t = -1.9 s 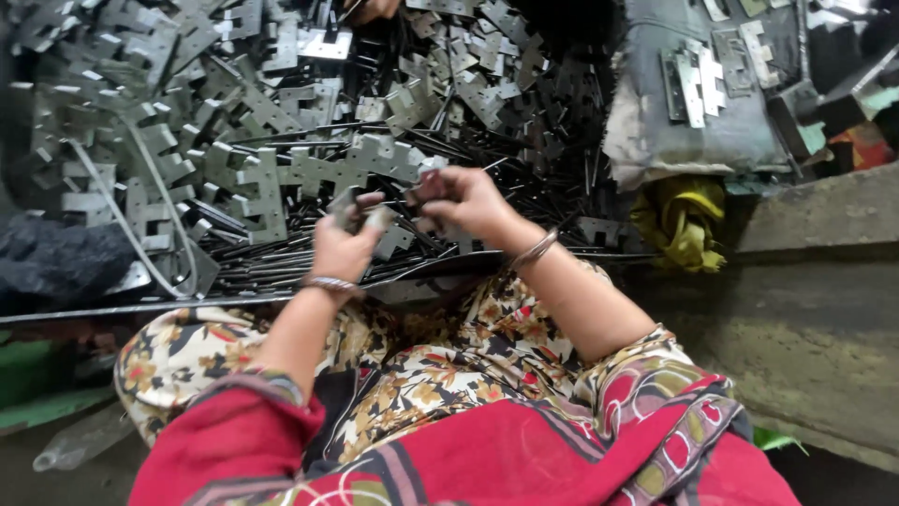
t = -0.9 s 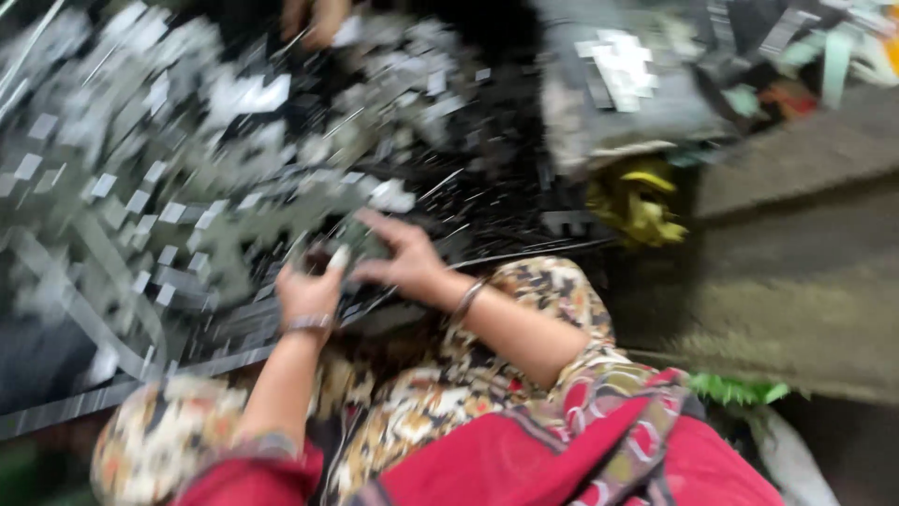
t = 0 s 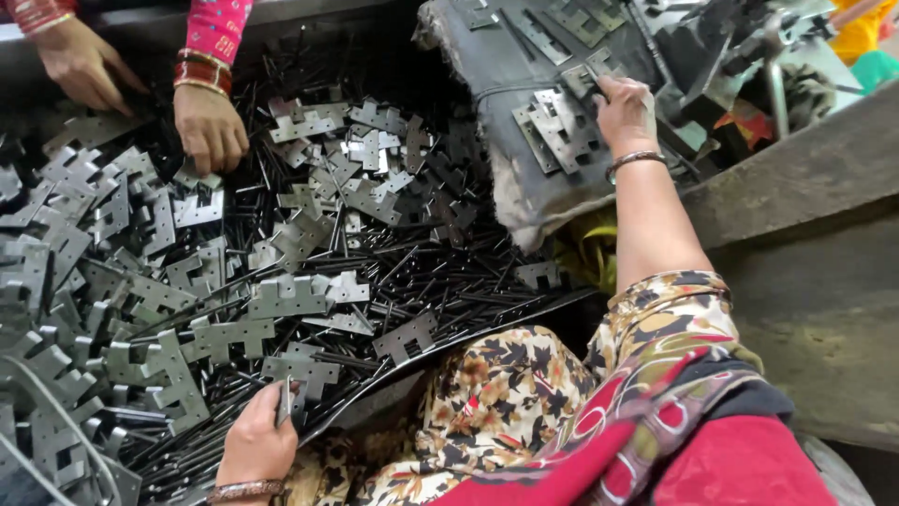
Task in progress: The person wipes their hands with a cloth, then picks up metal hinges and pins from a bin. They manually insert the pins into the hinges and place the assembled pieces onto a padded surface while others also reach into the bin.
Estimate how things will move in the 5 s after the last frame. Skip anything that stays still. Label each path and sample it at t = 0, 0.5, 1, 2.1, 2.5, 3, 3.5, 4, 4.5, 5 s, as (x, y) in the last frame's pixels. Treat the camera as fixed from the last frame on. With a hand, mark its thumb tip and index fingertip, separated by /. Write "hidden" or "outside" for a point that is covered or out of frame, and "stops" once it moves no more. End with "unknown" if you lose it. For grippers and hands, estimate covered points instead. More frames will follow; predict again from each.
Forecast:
folded steel hinge: (285, 401) (283, 402) (285, 398) (285, 398) (274, 403) (264, 407) (277, 386) (279, 396) (271, 392) (274, 390)
dull steel hinge: hidden hidden (319, 296) (362, 202) (479, 119) (605, 29) hidden hidden hidden hidden
notched steel hinge: (288, 295) (288, 295) (288, 295) (288, 295) (288, 295) (288, 295) (288, 295) (288, 295) (308, 267) (368, 306)
right hand: (603, 91)/(602, 79) (441, 165)/(425, 156) (329, 309)/(322, 282) (401, 236)/(382, 220) (598, 37)/(617, 1) (612, 52)/(616, 42) (514, 79)/(505, 68) (300, 322)/(279, 295) (333, 276)/(330, 270) (398, 313)/(381, 298)

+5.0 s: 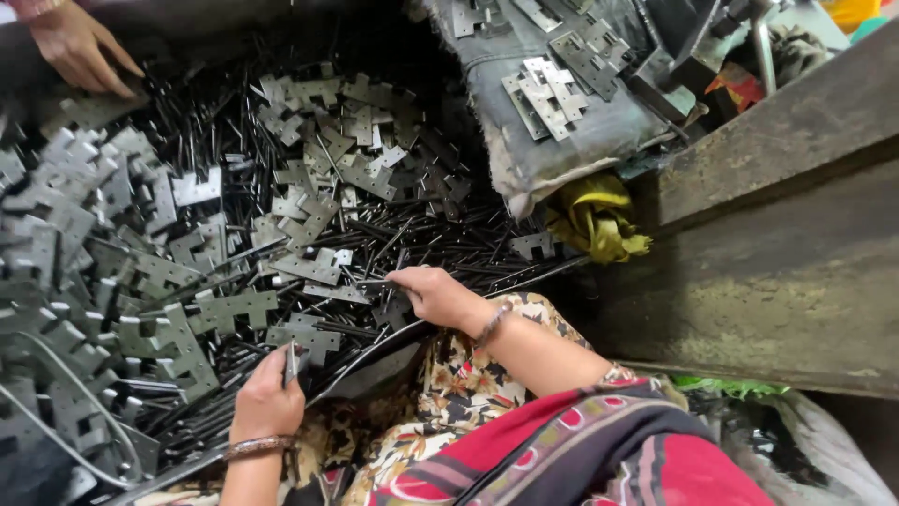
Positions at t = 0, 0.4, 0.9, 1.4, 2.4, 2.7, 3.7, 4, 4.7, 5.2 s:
folded steel hinge: (291, 364) (289, 361) (286, 374) (282, 378) (294, 352) (296, 350) (284, 358) (282, 358) (271, 356) (268, 360)
notched steel hinge: (378, 282) (371, 265) outside (527, 10) hidden hidden hidden hidden hidden hidden
steel hinge with screw holes: (308, 266) (308, 266) (308, 266) (308, 266) (308, 266) (308, 266) (289, 265) (289, 280) (327, 301) (329, 304)
left hand: (288, 370)/(289, 347) (290, 371)/(289, 343) (285, 375)/(286, 352) (282, 374)/(284, 356) (287, 364)/(282, 334) (291, 364)/(285, 337) (277, 375)/(274, 344) (275, 372)/(272, 342) (271, 363)/(266, 333) (270, 368)/(265, 338)
right hand: (408, 288)/(391, 273) (408, 274)/(390, 260) outside (555, 6)/(553, 7) (377, 284)/(369, 277) (396, 256)/(389, 247) (306, 284)/(304, 265) (325, 294)/(308, 280) (351, 319)/(335, 299) (354, 315)/(336, 295)

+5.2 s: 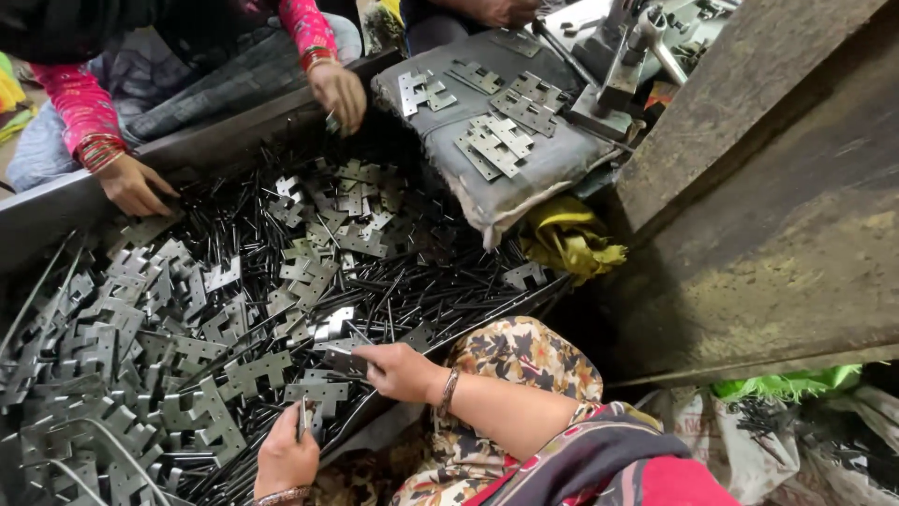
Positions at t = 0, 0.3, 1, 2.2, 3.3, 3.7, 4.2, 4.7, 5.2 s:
folded steel hinge: (302, 420) (300, 422) (299, 417) (297, 417) (296, 417) (295, 416) (298, 415) (321, 413) (325, 418)
steel hinge with screw holes: (347, 361) (352, 355) (351, 353) (350, 351) (351, 349) (351, 348) (353, 342) (369, 351) (367, 362)
left hand: (304, 427)/(299, 400) (303, 428)/(298, 403) (301, 424)/(294, 399) (298, 423)/(294, 398) (297, 423)/(293, 398) (295, 422)/(292, 398) (297, 421)/(294, 398) (318, 429)/(312, 399) (322, 434)/(315, 405)
right hand: (369, 369)/(352, 352) (372, 360)/(354, 347) (370, 361)/(353, 345) (368, 360)/(352, 344) (368, 357)/(353, 343) (368, 354)/(356, 340) (370, 348)/(361, 335) (376, 366)/(372, 343) (373, 374)/(370, 355)

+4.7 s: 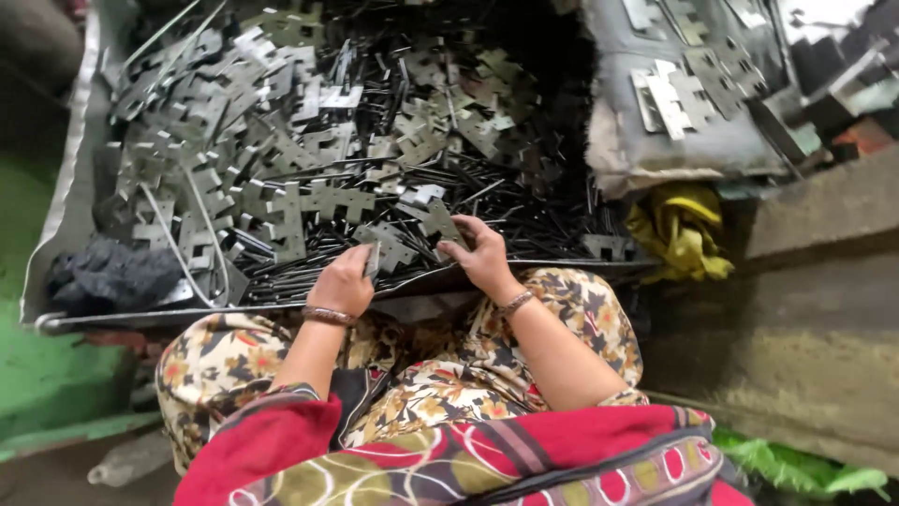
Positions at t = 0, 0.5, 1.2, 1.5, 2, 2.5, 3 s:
steel hinge with screw holes: (442, 226) (441, 235) (428, 219) (432, 212) (462, 210) (463, 210) (476, 207)
right hand: (442, 243)/(448, 220) (439, 250)/(444, 231) (454, 240)/(455, 225) (459, 241)/(457, 225) (471, 221)/(476, 211) (472, 224)/(471, 201) (482, 224)/(481, 196)

